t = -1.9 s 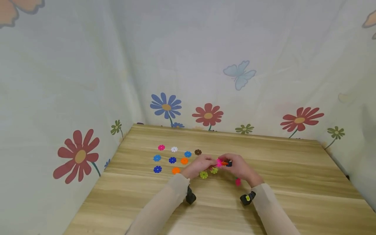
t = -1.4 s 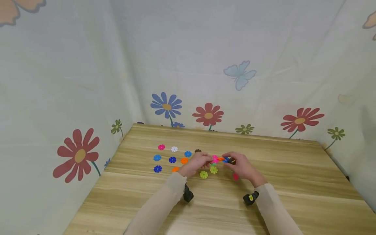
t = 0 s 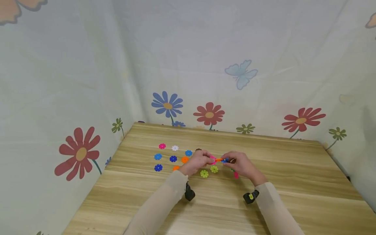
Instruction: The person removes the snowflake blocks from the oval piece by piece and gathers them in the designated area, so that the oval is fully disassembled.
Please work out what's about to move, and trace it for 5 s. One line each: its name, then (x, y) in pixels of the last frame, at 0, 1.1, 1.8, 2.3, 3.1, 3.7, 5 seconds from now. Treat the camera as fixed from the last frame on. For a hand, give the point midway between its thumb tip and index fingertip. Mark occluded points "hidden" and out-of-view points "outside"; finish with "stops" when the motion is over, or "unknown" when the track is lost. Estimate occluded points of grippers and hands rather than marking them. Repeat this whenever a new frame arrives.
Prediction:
pink snowflake block: (213, 160) (203, 148) (207, 155) stops
left hand: (210, 158) (199, 147) (204, 153) (204, 153) (205, 158) (210, 160) (212, 158)

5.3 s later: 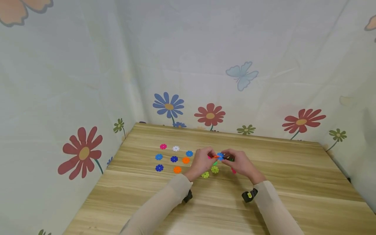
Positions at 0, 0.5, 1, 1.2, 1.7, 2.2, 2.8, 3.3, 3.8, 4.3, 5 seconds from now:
orange snowflake block: (215, 157) (214, 156) (201, 153) (199, 156) (193, 165) (192, 172) (192, 175) stops
light blue snowflake block: (220, 156) (221, 155) (223, 155) (223, 156) (224, 157) (223, 157) (222, 158) (218, 159) (214, 161) (213, 162) (210, 159)
brown snowflake block: (228, 157) (230, 156) (231, 157) (231, 158) (231, 159) (231, 159) (229, 159) (225, 159) (222, 161) (219, 161) (216, 160)
pink snowflake block: (234, 170) (235, 169) (236, 170) (236, 171) (237, 172) (236, 172) (236, 172) (232, 173) (230, 175) (228, 170) (226, 163)
left hand: (213, 157) (211, 156) (199, 152) (196, 155) (191, 165) (190, 170) (190, 172) (195, 165) (207, 160) (208, 162) (205, 157)
right hand: (217, 156) (217, 154) (219, 155) (219, 156) (220, 157) (219, 157) (218, 157) (214, 158) (211, 161) stops

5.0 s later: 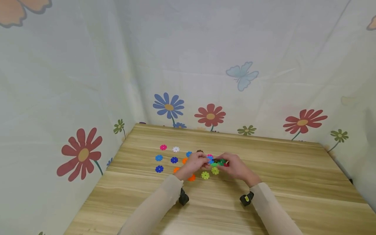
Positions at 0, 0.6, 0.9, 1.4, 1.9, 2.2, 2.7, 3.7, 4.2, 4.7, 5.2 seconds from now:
light blue snowflake block: (210, 160) (208, 161) (209, 161) (209, 161) (206, 161) (197, 154) (181, 156) (169, 171) stops
left hand: (205, 158) (205, 159) (206, 159) (206, 159) (203, 158) (194, 152) (178, 153) (166, 168) (169, 165) (186, 161) (199, 160)

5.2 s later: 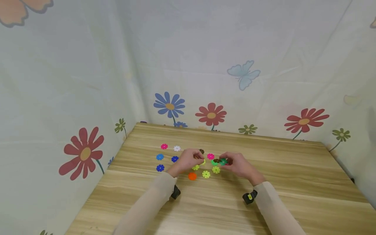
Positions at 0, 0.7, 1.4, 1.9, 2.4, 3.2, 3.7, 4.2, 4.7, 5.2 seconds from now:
brown snowflake block: (217, 161) (214, 161) (212, 160) (212, 159) (211, 159) (210, 158) (209, 161) (211, 171) (213, 180) (214, 182)
pink snowflake block: hidden hidden (224, 163) (223, 162) (223, 162) (223, 161) (230, 160) stops
left hand: (200, 160) (209, 161) (208, 160) (210, 160) (211, 160) (210, 159) (207, 161) (209, 171) (209, 178) (210, 180)

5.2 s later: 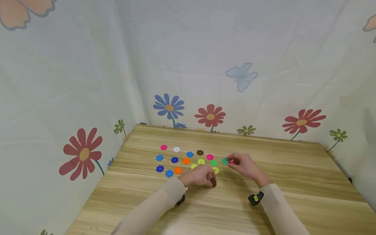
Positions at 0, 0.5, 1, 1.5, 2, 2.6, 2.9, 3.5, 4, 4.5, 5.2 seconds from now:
green snowflake block: (225, 161) (225, 161) (222, 162) (218, 164) (218, 163) (216, 164) (214, 164) (212, 164) (209, 167) (201, 178) (200, 186)
pink snowflake block: (231, 162) (231, 162) (227, 163) (224, 164) (223, 165) (223, 165) (221, 166) (220, 166) (221, 167) (226, 165) (229, 166)
left hand: (210, 180) (210, 174) (209, 165) (211, 163) (212, 163) (212, 165) (212, 164) (210, 163) (208, 166) (199, 177) (197, 186)
right hand: (222, 161) (221, 161) (219, 164) (217, 164) (217, 165) (218, 165) (216, 166) (214, 165) (217, 167) (221, 166) (224, 165)

